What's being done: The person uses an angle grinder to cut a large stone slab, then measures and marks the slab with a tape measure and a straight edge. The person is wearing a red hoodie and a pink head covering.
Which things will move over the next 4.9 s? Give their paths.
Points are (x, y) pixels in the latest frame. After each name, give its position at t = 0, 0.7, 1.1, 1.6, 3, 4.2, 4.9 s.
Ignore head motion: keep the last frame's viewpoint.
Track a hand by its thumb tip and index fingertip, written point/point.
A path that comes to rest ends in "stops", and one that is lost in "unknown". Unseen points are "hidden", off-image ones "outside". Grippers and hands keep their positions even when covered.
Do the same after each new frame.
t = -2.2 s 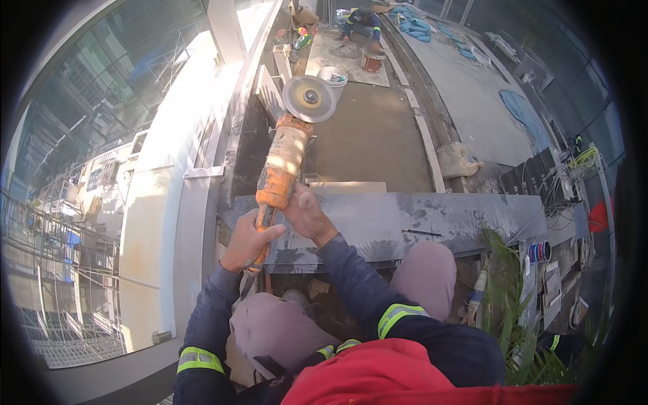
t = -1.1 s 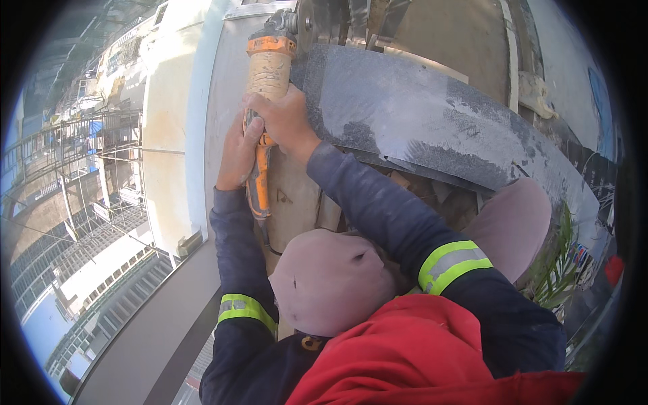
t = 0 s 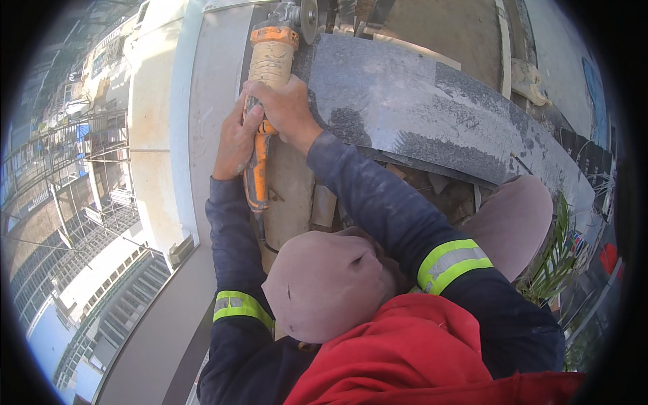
orange angle grinder: (268, 86) (269, 85) (269, 87) (268, 87) (266, 98) (264, 101) (269, 88)
left hand: (259, 104)/(254, 87) (261, 101)/(255, 84) (260, 104)/(255, 88) (261, 103)/(256, 87) (259, 115)/(253, 97) (258, 119)/(254, 102) (263, 104)/(260, 89)
right hand: (249, 86)/(258, 83) (252, 81)/(254, 81) (251, 84)/(253, 84) (251, 81)/(252, 82) (247, 96)/(256, 93) (246, 100)/(255, 95) (252, 84)/(254, 85)

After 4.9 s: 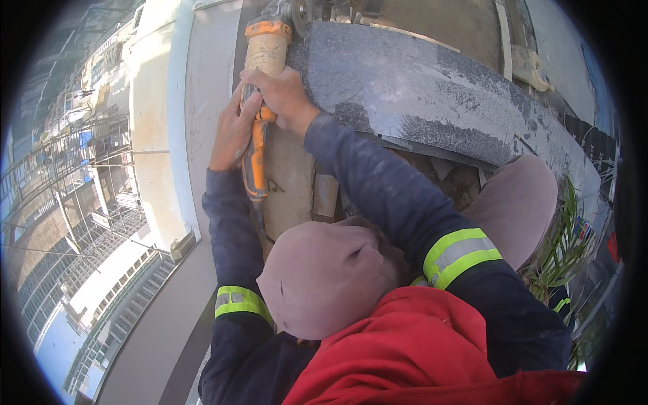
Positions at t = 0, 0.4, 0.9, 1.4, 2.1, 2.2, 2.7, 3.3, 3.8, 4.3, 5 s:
orange angle grinder: (262, 78) (259, 95) (261, 83) (258, 92) (260, 86) (260, 85) (258, 93) (257, 103) (259, 93) (257, 105) (260, 91)
left hand: (257, 93)/(254, 80) (253, 113)/(249, 98) (256, 98)/(252, 84) (253, 110)/(249, 94) (257, 101)/(251, 86) (256, 103)/(250, 87) (253, 112)/(246, 96) (251, 123)/(244, 104) (251, 113)/(247, 96) (250, 126)/(242, 106) (255, 110)/(250, 94)
right hand: (244, 75)/(248, 76) (240, 94)/(247, 91) (243, 80)/(248, 80) (241, 91)/(248, 90) (244, 82)/(246, 81) (243, 83)/(245, 81) (242, 92)/(243, 89) (241, 102)/(244, 98) (242, 93)/(244, 90) (241, 105)/(244, 101) (243, 90)/(245, 87)

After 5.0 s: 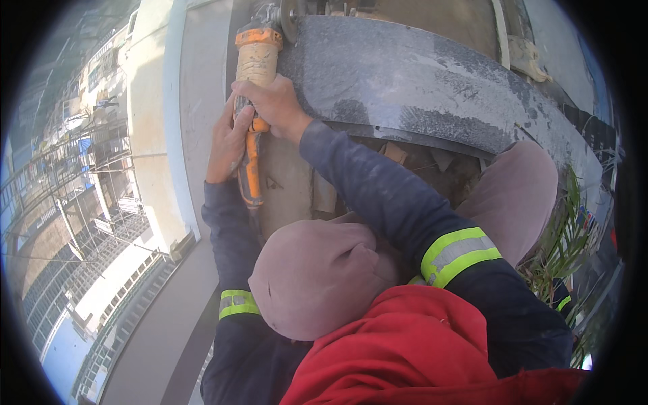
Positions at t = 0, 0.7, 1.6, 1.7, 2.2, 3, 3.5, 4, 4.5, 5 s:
orange angle grinder: (254, 87) (253, 100) (252, 106) (252, 106) (255, 97) (251, 108) (253, 99) (250, 115) (252, 106) (252, 110)
left hand: (249, 106)/(245, 91) (248, 121)/(243, 102) (248, 129)/(242, 109) (248, 129)/(243, 110) (251, 117)/(245, 99) (247, 133)/(242, 114) (250, 120)/(244, 102) (247, 138)/(241, 117) (240, 123)/(242, 109) (247, 63)/(251, 57)
right hand: (237, 86)/(239, 84) (237, 101)/(241, 96) (237, 108)/(239, 102) (237, 108)/(239, 103) (239, 97)/(243, 93) (235, 112)/(243, 104) (238, 99)/(241, 96) (235, 118)/(246, 108) (237, 107)/(240, 102) (237, 111)/(241, 100)

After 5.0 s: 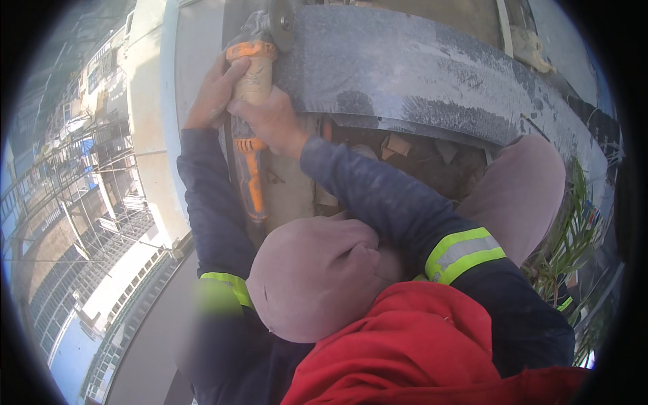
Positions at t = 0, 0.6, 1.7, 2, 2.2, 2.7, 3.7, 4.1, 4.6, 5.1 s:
left hand: (243, 56)/(247, 50) (256, 64)/(251, 52) (262, 56)/(258, 45) (261, 57)/(256, 46) (259, 63)/(253, 52) (259, 60)/(253, 49) (257, 67)/(251, 54) (261, 62)/(255, 50) (259, 70)/(252, 56) (261, 64)/(255, 52)

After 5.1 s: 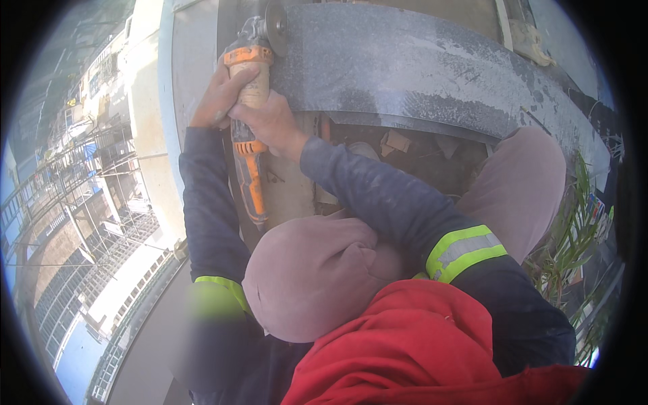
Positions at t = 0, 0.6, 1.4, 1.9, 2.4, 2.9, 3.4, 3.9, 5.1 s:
orange angle grinder: (249, 106) (247, 119) (248, 130) (247, 121) (248, 112) (248, 125) (247, 131) (248, 121) (249, 136)
left hand: (255, 66)/(250, 54) (251, 78)/(244, 64) (251, 88)/(246, 73) (251, 80)/(245, 67) (253, 71)/(246, 59) (252, 82)/(245, 68) (251, 91)/(245, 76) (252, 79)/(245, 65) (252, 95)/(244, 79)
right hand: (232, 111)/(235, 100) (228, 122)/(235, 106) (230, 134)/(239, 116) (229, 123)/(235, 107) (231, 116)/(234, 104) (229, 129)/(238, 113) (228, 136)/(235, 118) (229, 124)/(234, 110) (231, 142)/(236, 122)

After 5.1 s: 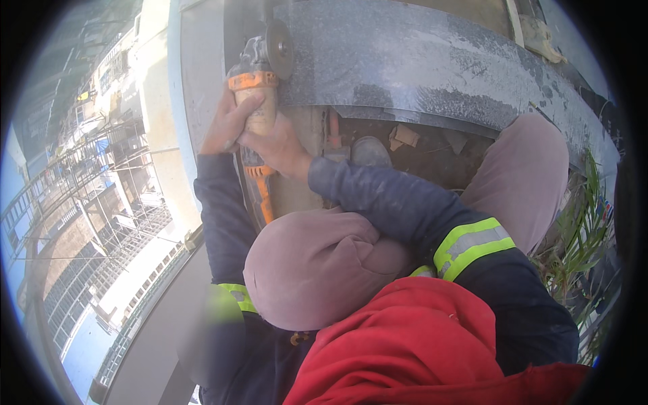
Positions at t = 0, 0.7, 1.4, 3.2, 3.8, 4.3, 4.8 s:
orange angle grinder: (257, 131) (257, 117) (256, 139) (258, 141) (259, 131) (259, 128) (258, 145)
left hand: (259, 91)/(252, 75) (260, 77)/(254, 65) (258, 100)/(249, 81) (261, 101)/(251, 80) (261, 93)/(253, 74) (261, 90)/(253, 72) (260, 108)/(251, 86)
right hand: (239, 136)/(245, 117) (238, 120)/(244, 106) (240, 143)/(243, 121) (240, 145)/(244, 126) (241, 135)/(245, 117) (242, 133)/(246, 117) (241, 149)/(243, 129)

